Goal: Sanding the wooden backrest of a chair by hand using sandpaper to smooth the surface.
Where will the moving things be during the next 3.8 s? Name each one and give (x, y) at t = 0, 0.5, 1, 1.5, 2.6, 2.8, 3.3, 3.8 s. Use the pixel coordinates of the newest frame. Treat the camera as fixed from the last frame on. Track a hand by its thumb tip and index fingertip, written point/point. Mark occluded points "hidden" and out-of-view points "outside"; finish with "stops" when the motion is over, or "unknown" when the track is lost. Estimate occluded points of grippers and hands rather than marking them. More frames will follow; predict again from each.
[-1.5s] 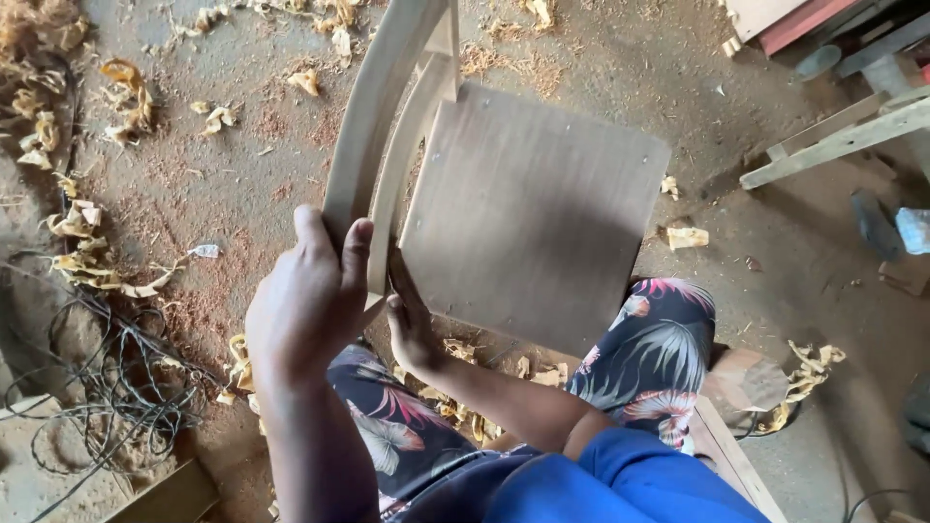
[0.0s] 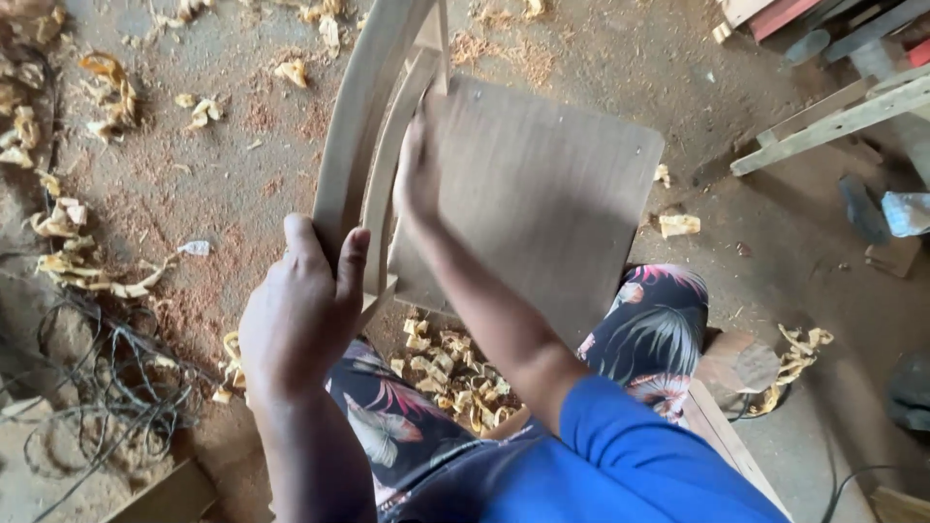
small dark piece of sandpaper: (421, 105) (425, 92) (433, 84) (425, 93) (420, 145) (384, 269) hidden hidden
left hand: (354, 229)/(311, 251) (356, 233)/(311, 253) (355, 238)/(317, 260) (343, 231)/(311, 250) (293, 250)/(324, 229) (296, 247)/(312, 200) (301, 260)/(314, 209) (312, 245)/(327, 200)
right hand: (413, 145)/(428, 107) (412, 143)/(431, 101) (423, 125)/(432, 85) (412, 119)/(426, 81) (418, 169)/(413, 138) (391, 276)/(391, 217) (342, 280)/(361, 214) (371, 264)/(370, 209)

